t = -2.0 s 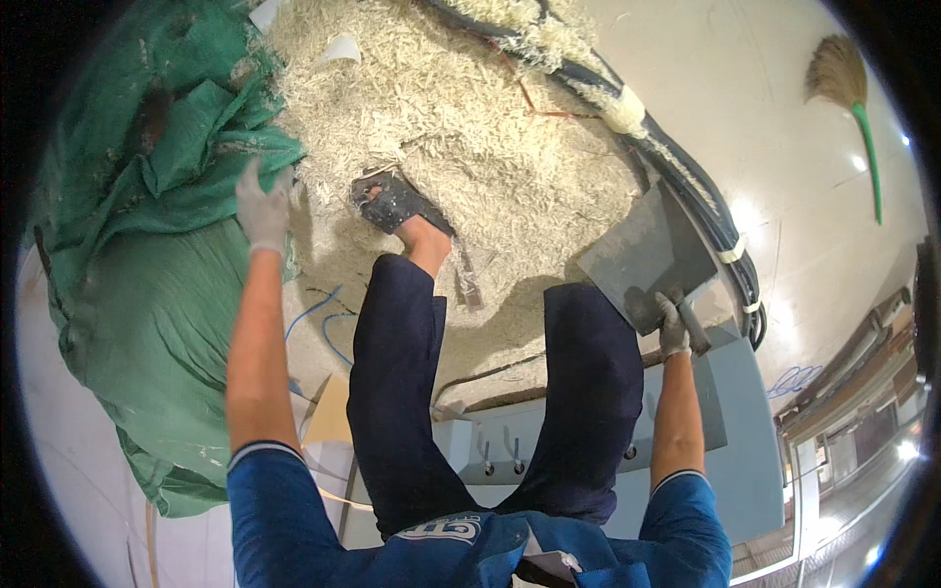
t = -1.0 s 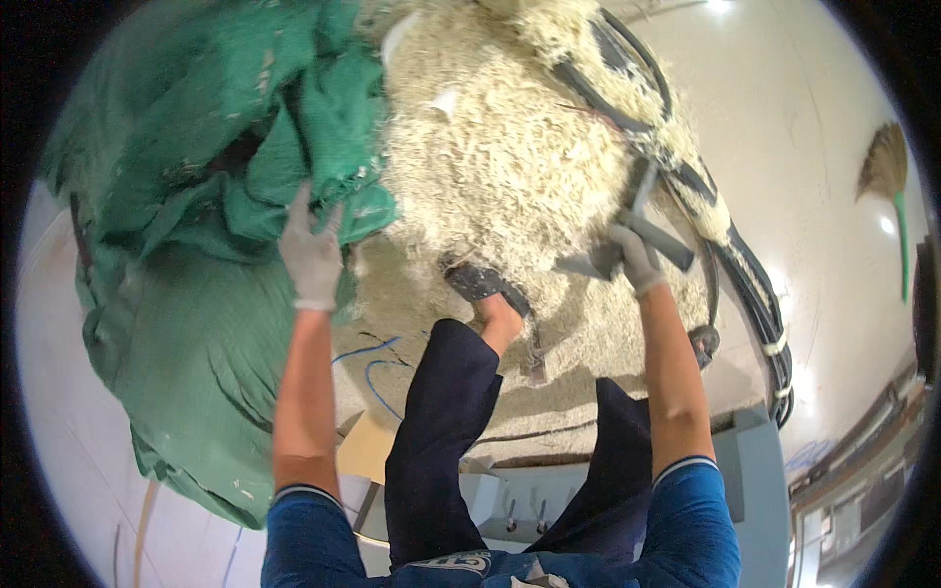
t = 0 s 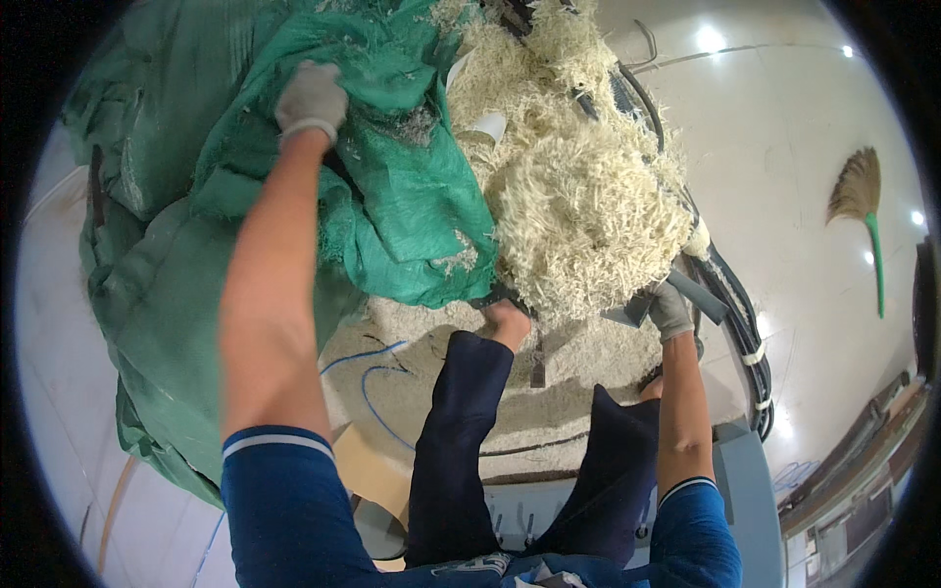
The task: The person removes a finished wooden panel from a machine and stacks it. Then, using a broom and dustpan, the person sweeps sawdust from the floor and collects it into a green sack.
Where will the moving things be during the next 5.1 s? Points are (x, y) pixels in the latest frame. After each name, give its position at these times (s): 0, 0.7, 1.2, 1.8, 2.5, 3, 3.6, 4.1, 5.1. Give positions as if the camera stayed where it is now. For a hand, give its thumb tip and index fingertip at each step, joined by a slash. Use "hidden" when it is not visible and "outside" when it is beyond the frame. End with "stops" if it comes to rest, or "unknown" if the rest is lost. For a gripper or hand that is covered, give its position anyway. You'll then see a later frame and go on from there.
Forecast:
grey metal dustpan: (647, 294) (641, 180) outside (789, 222) (701, 276) (613, 284) (647, 292) (769, 322) (697, 87)
bright green woven sack: (368, 154) hidden (321, 71) (522, 144) (522, 144) (522, 144) (522, 144) (522, 144) (423, 110)
wide brown edge-banding strip: (538, 360) hidden hidden hidden (596, 275) (467, 306) (547, 308) (668, 336) (510, 76)
right hand: (644, 280)/(640, 268) (636, 164)/(606, 136) outside (824, 241)/(816, 221) (718, 293)/(719, 273) (604, 308)/(596, 299) (629, 321)/(626, 319) (739, 362)/(736, 353) (668, 113)/(662, 103)

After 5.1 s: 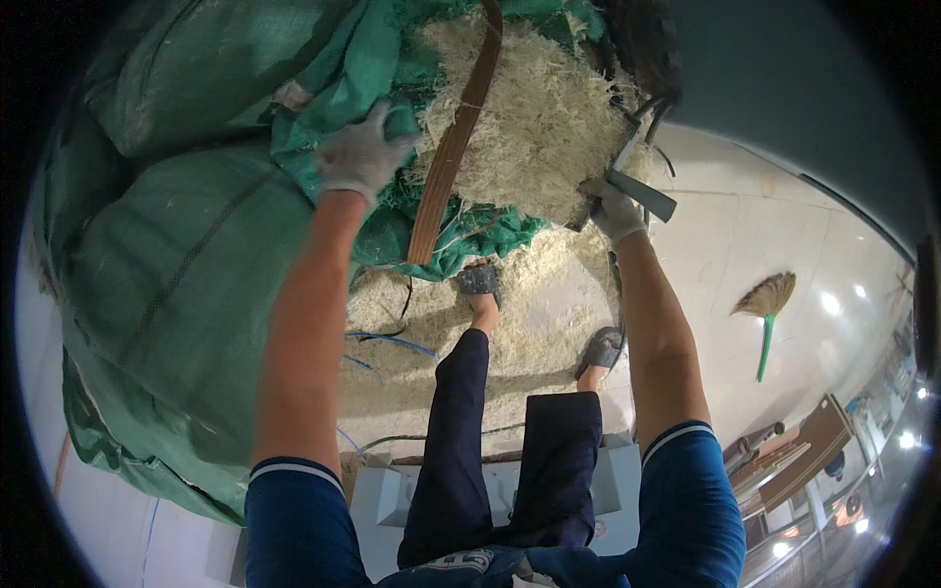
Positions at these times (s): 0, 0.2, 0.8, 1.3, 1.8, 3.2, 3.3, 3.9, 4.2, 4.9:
grey metal dustpan: (617, 165) (611, 163) (542, 81) (557, 130) (614, 201) (538, 263) (537, 269) (605, 315) (548, 225) (475, 136)
bright green woven sack: (382, 125) (384, 124) (356, 123) (379, 111) (379, 111) (394, 136) (393, 142) (387, 125) (348, 125) (322, 128)
wide brown edge-banding strip: (456, 140) (441, 132) (309, 86) (393, 165) (416, 177) (416, 177) (416, 177) (416, 177) (416, 177) (363, 121)
left hand: (408, 133)/(381, 116) (321, 123)/(306, 117) (148, 232)/(147, 227) (438, 243)/(433, 223) (424, 285)/(420, 273) (390, 321)/(386, 313) (389, 323)/(385, 315) (375, 199)/(373, 181) (193, 132)/(193, 119) (317, 232)/(296, 201)
right hand: (582, 181)/(581, 169) (569, 188)/(567, 177) (543, 120)/(581, 104) (558, 157)/(591, 139) (637, 266)/(647, 248) (548, 253)/(542, 251) (547, 258)/(541, 257) (620, 311)/(617, 304) (534, 221)/(532, 214) (462, 166)/(499, 145)

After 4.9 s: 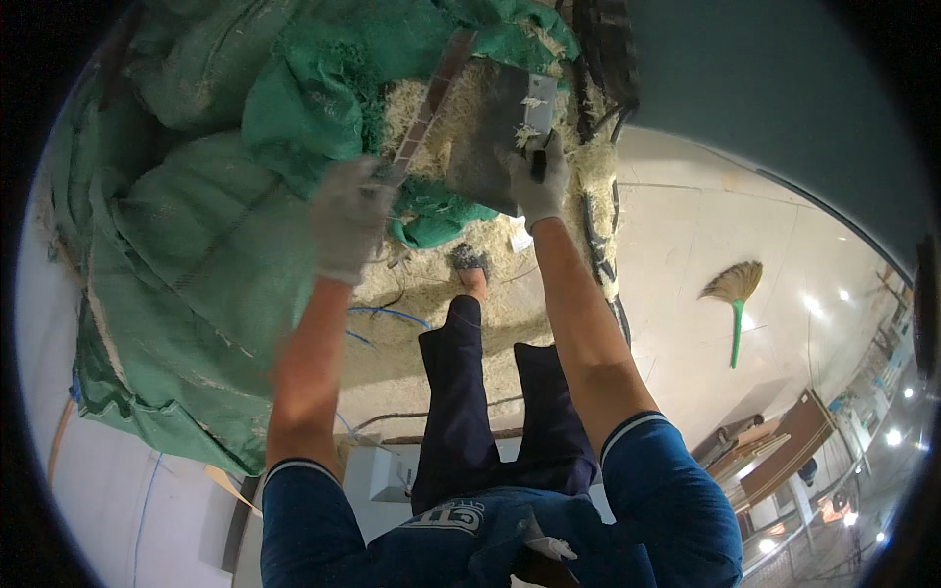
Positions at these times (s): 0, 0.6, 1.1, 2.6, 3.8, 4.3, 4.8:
grey metal dustpan: (503, 135) (609, 172) (681, 221) (473, 159) (704, 312) stops
bright green woven sack: (368, 118) (368, 118) (368, 118) (369, 110) (459, 155) (477, 147) (450, 147)
wide brown edge-banding strip: (426, 110) (431, 127) (490, 156) (420, 94) (426, 172) (426, 172) hidden
left hand: (394, 190)/(375, 163) (425, 207)/(395, 195) (471, 198)/(472, 206) (413, 222)/(404, 210) (431, 114)/(435, 75) (395, 122)/(384, 89) (473, 281)/(475, 258)
right hand: (504, 154)/(532, 140) (581, 194)/(608, 178) (669, 245)/(693, 233) (451, 177)/(460, 151) (554, 257)/(562, 257) (561, 203)/(540, 193) (467, 367)/(469, 340)

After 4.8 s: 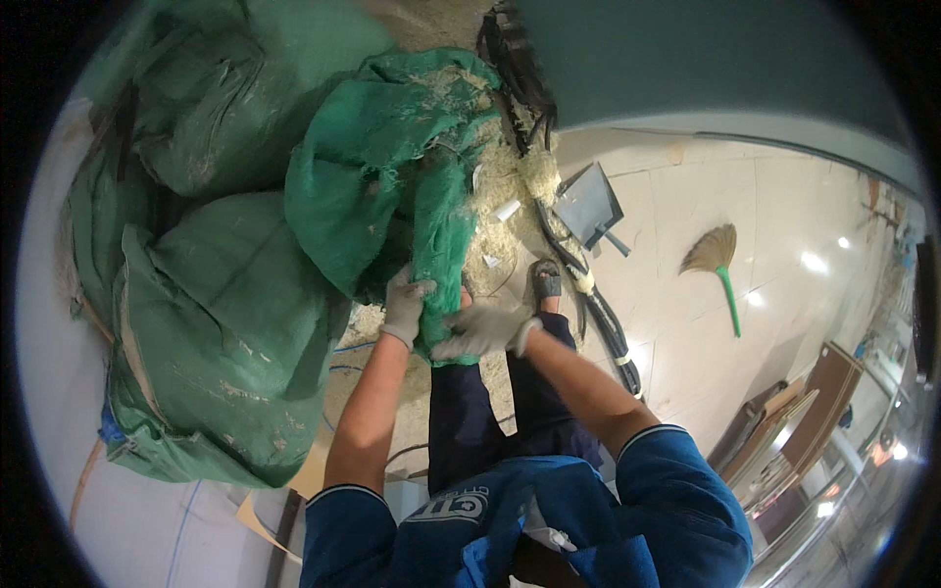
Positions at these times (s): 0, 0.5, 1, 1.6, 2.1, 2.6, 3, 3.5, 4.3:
bright green woven sack: (390, 176) (387, 196) (430, 158) (470, 197) (356, 157) (406, 163) (430, 152) (415, 167) (400, 186)
thin brown edge-banding strip: (448, 144) (448, 144) (448, 144) (448, 144) (448, 144) (448, 144) (448, 144) (362, 153) (335, 395)
left hand: (431, 274)/(433, 259) (451, 279)/(410, 253) (363, 197)/(348, 189) (329, 189)/(320, 179) (203, 178)/(178, 137) (206, 261)/(189, 256) (468, 247)/(449, 217) (383, 201)/(355, 205) (422, 449)/(410, 451)
right hand: (439, 344)/(441, 326) (452, 164)/(451, 159) (594, 149)/(571, 147) (633, 202)/(610, 194) (515, 90)/(474, 102) (555, 166)/(538, 167) (565, 118)/(547, 122) (459, 141)/(463, 104) (438, 136)/(444, 122)

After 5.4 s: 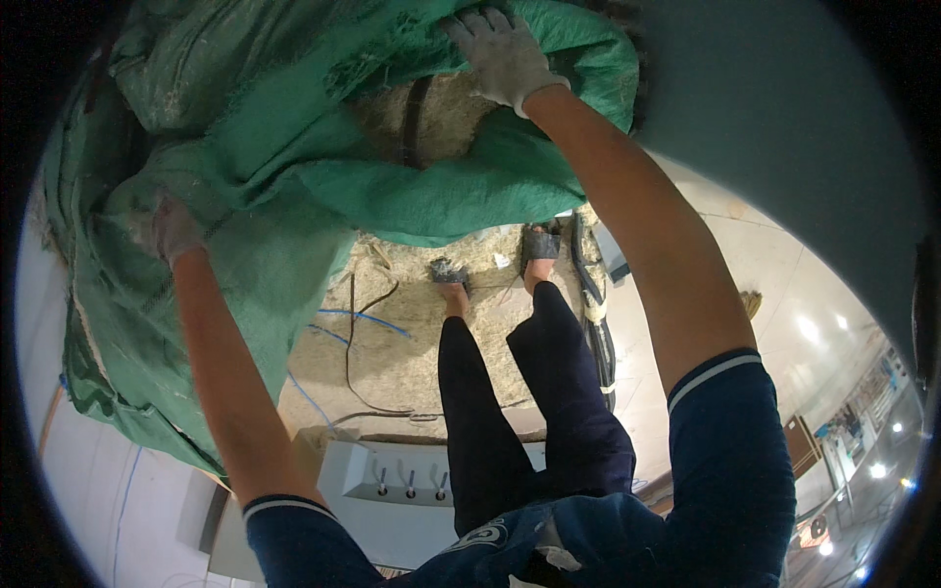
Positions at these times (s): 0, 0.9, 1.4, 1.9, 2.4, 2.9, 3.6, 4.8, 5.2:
grey metal dustpan: (612, 253) (612, 253) (612, 253) (612, 253) (612, 253) (612, 253) (612, 253) (660, 264) (556, 306)
bright green woven sack: (426, 132) (460, 129) (442, 189) (450, 139) stops
black cable: (419, 415) (419, 415) (419, 415) (419, 415) (419, 415) (419, 415) (419, 415) (513, 370) (544, 390)
left hand: (152, 182)/(135, 183) (270, 193)/(275, 162) (258, 220)/(253, 192) (295, 315)/(265, 300) (409, 458)/(400, 453) (474, 448)/(470, 435) (533, 469)/(527, 462) (520, 384)/(524, 384) (536, 424)/(537, 423)
right hand: (467, 54)/(457, 24) outside (458, 336)/(462, 318) (548, 323)/(560, 293) (662, 390)/(667, 381) (665, 408)/(668, 401) (657, 339)/(660, 323) (673, 309)/(681, 314) (603, 399)/(596, 386)

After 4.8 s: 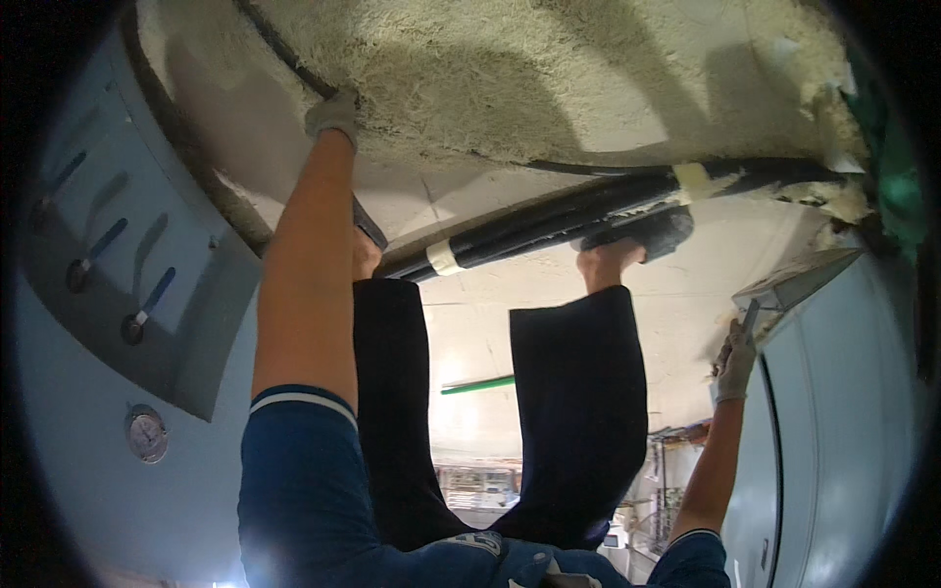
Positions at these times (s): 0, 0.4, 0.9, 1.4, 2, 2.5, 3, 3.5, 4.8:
grey metal dustpan: (791, 285) (828, 169) (369, 191) hidden (191, 113) hidden (184, 74) hidden (533, 148)
black cable: (316, 85) (343, 147) (395, 180) (456, 160) (342, 115) (345, 91) (354, 84) (374, 75) (266, 140)
left hand: (343, 85)/(338, 99) (325, 163)/(326, 164) (353, 250)/(351, 232) (356, 286)/(360, 226) (265, 255)/(298, 232) (229, 231)/(265, 204) (227, 236)/(270, 192) (190, 250)/(243, 190) (262, 179)/(270, 177)
right hand: (736, 322)/(736, 337) (791, 360)/(812, 324) (428, 181)/(442, 150) unknown

